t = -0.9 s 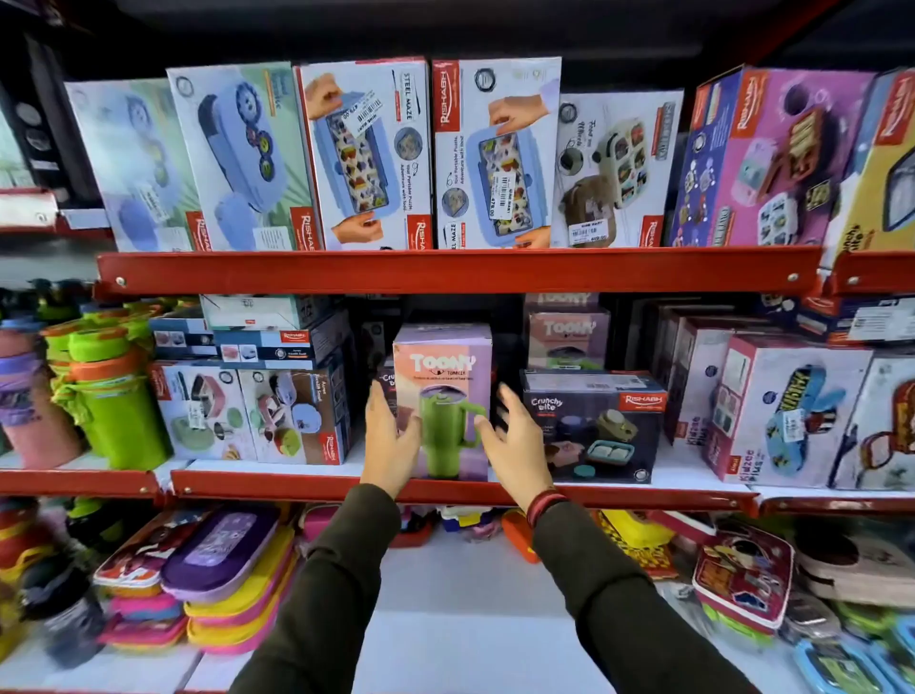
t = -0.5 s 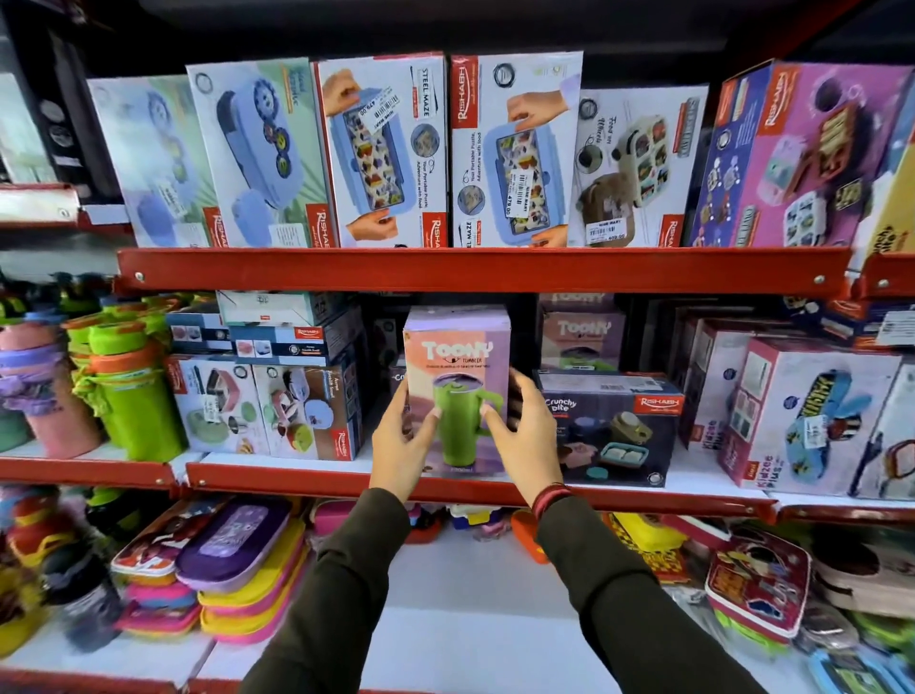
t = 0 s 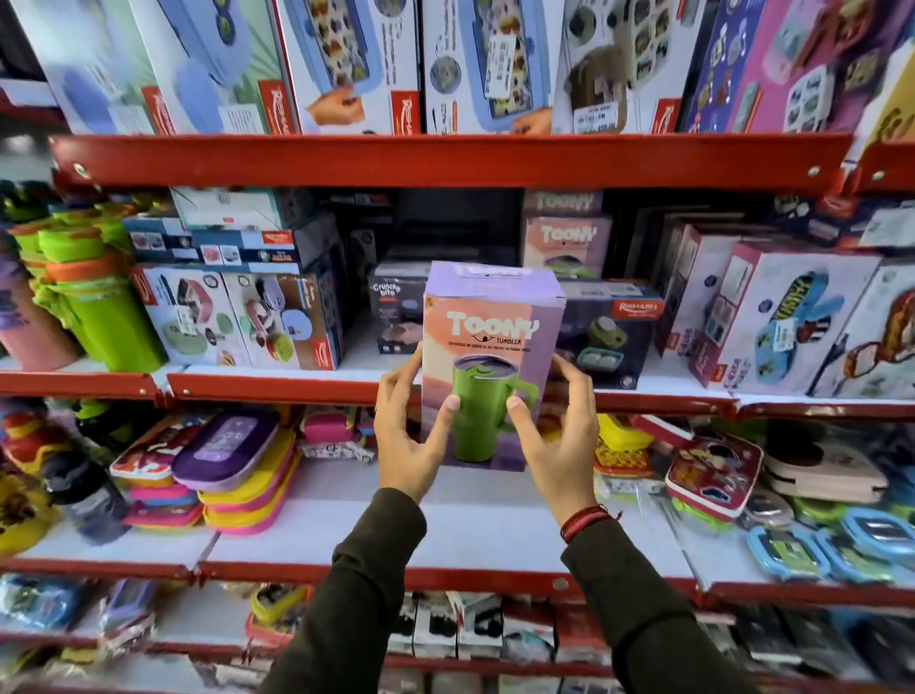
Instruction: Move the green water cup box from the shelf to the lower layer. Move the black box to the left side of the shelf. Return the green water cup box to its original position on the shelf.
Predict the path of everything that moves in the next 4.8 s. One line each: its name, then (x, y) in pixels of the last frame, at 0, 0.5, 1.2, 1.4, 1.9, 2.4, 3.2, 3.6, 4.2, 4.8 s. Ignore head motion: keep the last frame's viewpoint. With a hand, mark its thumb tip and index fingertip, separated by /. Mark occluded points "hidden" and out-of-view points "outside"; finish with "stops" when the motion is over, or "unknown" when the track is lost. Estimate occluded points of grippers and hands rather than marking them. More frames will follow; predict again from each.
purple Toony box with green tumbler picture: (486, 368) (508, 488) (504, 501) (504, 501) (504, 501) (504, 501) (504, 501) (504, 501) (515, 485) (544, 467)
black Crunchy Bite lunchbox carton: (600, 335) (600, 335) (600, 335) (600, 335) (572, 320) (509, 337) (426, 330) stops
left hand: (453, 397)/(423, 356) (481, 522)/(461, 487) (490, 437)/(454, 388) (532, 351)/(494, 311) (498, 334)/(484, 297) (436, 354)/(422, 315) (370, 356)/(350, 322) (420, 462)/(422, 424) (471, 490)/(466, 467) (492, 440)/(486, 426)
right hand: (516, 397)/(546, 358) (527, 522)/(550, 490) (612, 442)/(633, 397) (642, 365)/(677, 330) (632, 340)/(651, 311) (570, 361)/(589, 332) (482, 359)/(499, 332) (565, 464)/(562, 451) (552, 500)/(557, 476) (595, 447)/(601, 434)

